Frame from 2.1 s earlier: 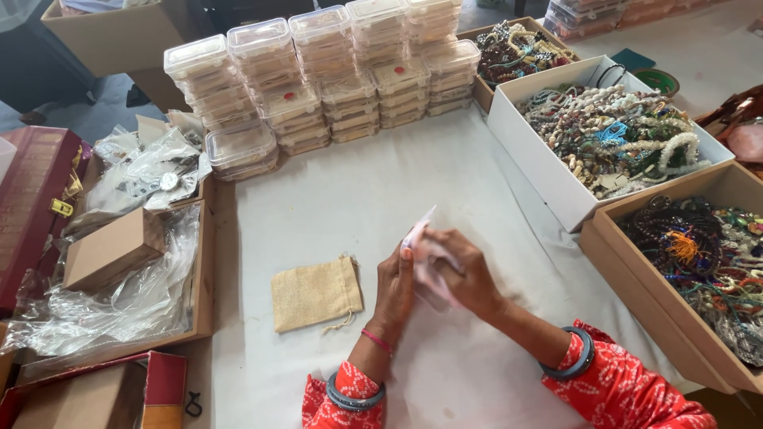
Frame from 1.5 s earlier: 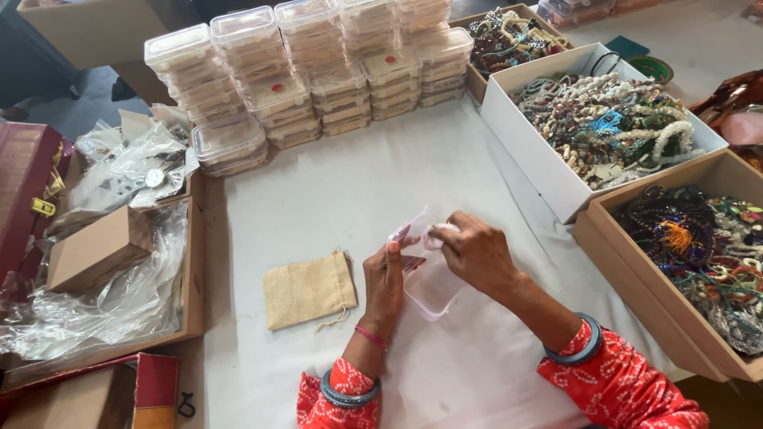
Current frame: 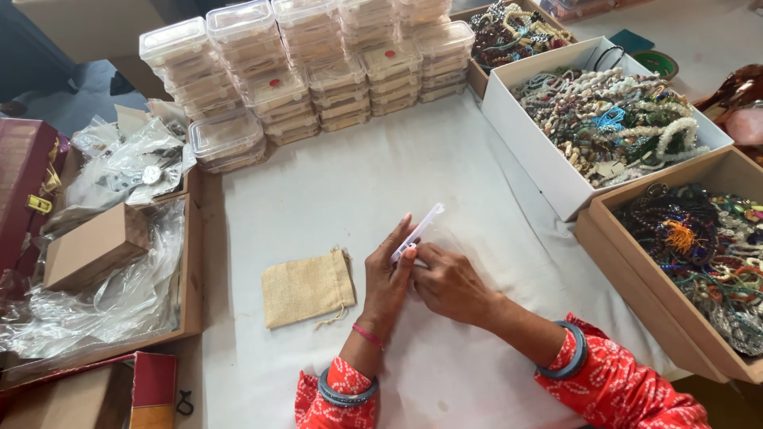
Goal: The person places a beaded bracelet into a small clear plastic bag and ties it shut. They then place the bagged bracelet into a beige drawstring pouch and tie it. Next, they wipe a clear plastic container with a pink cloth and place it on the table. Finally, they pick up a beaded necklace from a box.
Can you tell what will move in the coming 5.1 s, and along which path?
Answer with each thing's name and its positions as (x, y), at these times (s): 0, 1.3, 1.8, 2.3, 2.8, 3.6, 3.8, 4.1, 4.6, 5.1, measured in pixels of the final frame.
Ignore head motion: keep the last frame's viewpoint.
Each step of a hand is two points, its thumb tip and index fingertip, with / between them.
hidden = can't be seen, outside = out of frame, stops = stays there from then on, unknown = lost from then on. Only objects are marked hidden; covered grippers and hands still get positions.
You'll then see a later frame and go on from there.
clear plastic hinged container: (416, 241) (407, 235) (419, 239) (411, 241) (420, 243) (435, 243) (435, 240) (421, 240) (398, 236) (423, 215)
pink cloth: (418, 262) (413, 270) (434, 238) (431, 227) (431, 236) hidden hidden hidden (566, 225) (553, 231)
left hand: (413, 244)/(406, 214) (394, 237)/(407, 216) (412, 241)/(419, 222) (397, 236)/(402, 219) (410, 245)/(412, 227) (424, 258)/(429, 224) (425, 256)/(427, 222) (414, 249)/(414, 219) (367, 229)/(377, 213) (389, 233)/(357, 212)
right hand: (420, 270)/(413, 260) (423, 275)/(410, 274) (439, 244)/(436, 240) (450, 230)/(431, 219) (449, 238)/(439, 232) (436, 262)/(425, 241) (430, 273)/(421, 259) (426, 291)/(413, 281) (485, 220)/(483, 202) (459, 224)/(460, 217)

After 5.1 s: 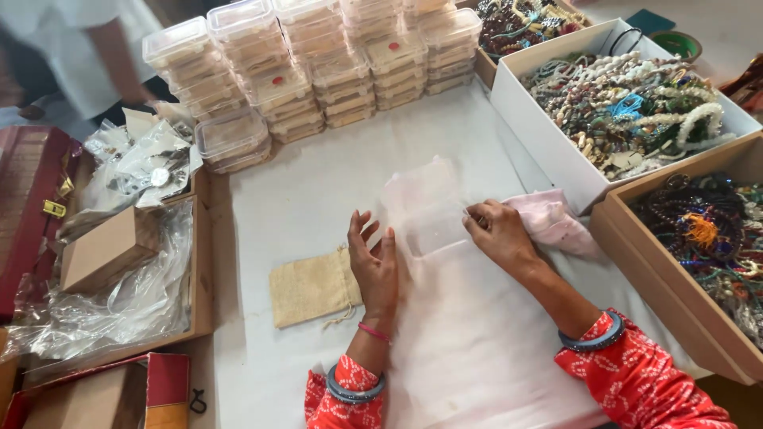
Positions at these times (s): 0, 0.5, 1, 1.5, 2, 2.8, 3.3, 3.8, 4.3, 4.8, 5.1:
clear plastic hinged container: (427, 210) (429, 205) (434, 203) (441, 192) (424, 210) (424, 212) (419, 205) (414, 212) (416, 206) stops
pink cloth: (551, 222) (551, 222) (551, 222) (551, 222) (551, 222) (505, 233) (455, 229) (490, 233) (436, 258) (442, 250) (434, 251)
left hand: (391, 229)/(359, 209) (410, 245)/(389, 218) (365, 231)/(360, 203) (360, 233)/(359, 207) (404, 246)/(387, 212) (407, 248)/(387, 215) (417, 251)/(380, 209) stops
right hand: (464, 218)/(466, 211) (462, 219)/(465, 212) (467, 213)/(476, 192) (474, 206)/(485, 191) (452, 228)/(459, 221) (504, 255)/(500, 218) (412, 235)/(397, 225) (445, 231)/(438, 222) (418, 233)/(414, 225) (421, 231)/(408, 220) (412, 230)/(397, 222)

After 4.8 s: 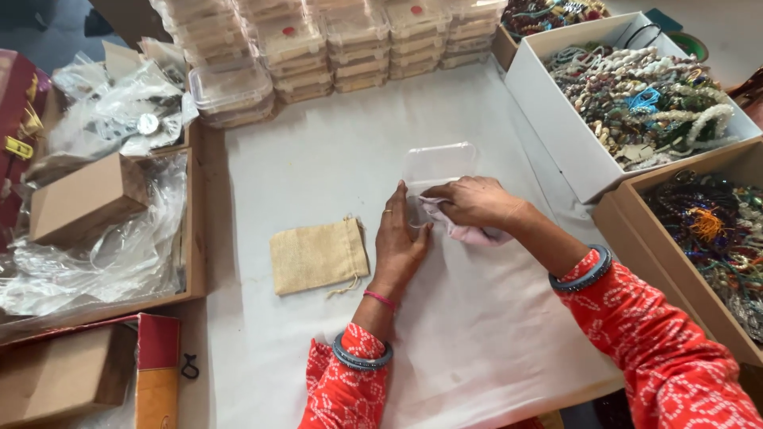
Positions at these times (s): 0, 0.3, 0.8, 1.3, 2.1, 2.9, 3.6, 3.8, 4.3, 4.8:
clear plastic hinged container: (440, 181) (439, 179) (445, 190) (445, 190) (450, 198) (473, 195) stops
pink cloth: (465, 228) (455, 228) (565, 242) (559, 233) stops
left hand: (429, 226)/(399, 182) (427, 224)/(399, 181) (433, 226)/(403, 183) (436, 227)/(404, 188) (431, 233)/(418, 202) (427, 222)/(409, 201) (443, 242)/(429, 215) stops
right hand: (439, 208)/(424, 196) (430, 206)/(413, 197) (548, 232)/(534, 210) (504, 194)/(502, 177) (476, 227)/(478, 205) (603, 261)/(601, 254) (728, 225)/(729, 217) outside outside outside

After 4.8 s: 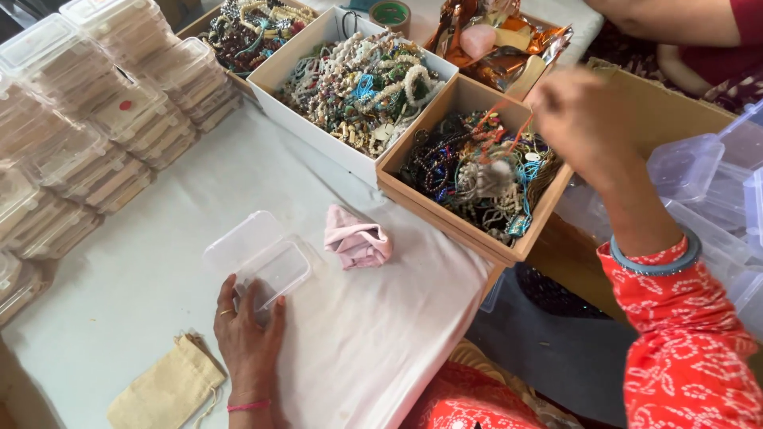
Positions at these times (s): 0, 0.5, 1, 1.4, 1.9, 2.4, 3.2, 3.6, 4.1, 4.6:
orange beaded necklace: (501, 125) (474, 155) stops
cream beaded necklace with pendant: hidden (530, 154) (531, 157) (541, 124) (493, 168) (497, 184) (500, 205) stops
turquoise beaded necklace: (527, 181) (527, 181) (527, 181) (527, 181) (527, 181) (527, 181) (536, 163) (554, 109) (560, 139) (536, 182)
right hand: (549, 83)/(554, 85) (523, 143)/(523, 136) (536, 138)/(545, 137) (584, 67)/(586, 76) (559, 64)/(566, 69) (528, 130)/(517, 106) (556, 127)/(561, 123) (602, 62)/(606, 62) (619, 68)/(617, 61) (499, 132)/(493, 122)

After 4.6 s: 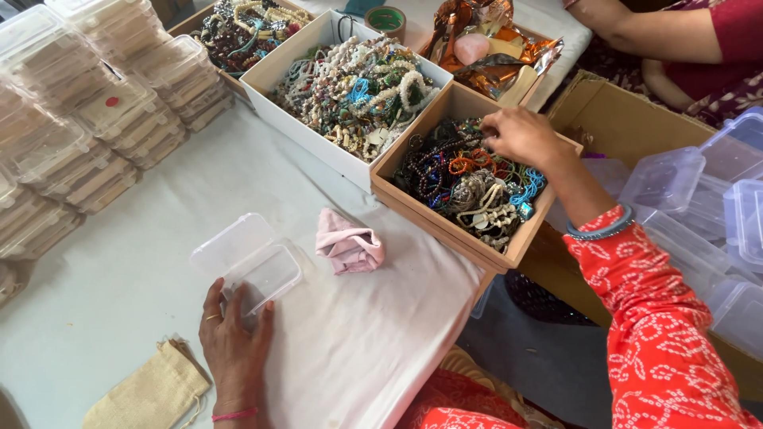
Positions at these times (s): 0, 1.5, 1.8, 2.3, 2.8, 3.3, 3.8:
multicolored beaded necklace: (475, 126) (484, 128) (479, 125) (490, 105) (503, 67) (513, 164) (513, 164)
dark brown beaded necklace: hidden hidden hidden hidden hidden (464, 139) (475, 101)
right hand: (491, 141)/(485, 131) (498, 119)/(494, 114) (490, 130)/(485, 116) (515, 94)/(515, 84) (546, 51)/(545, 41) (474, 135)/(469, 126) (495, 50)/(498, 49)

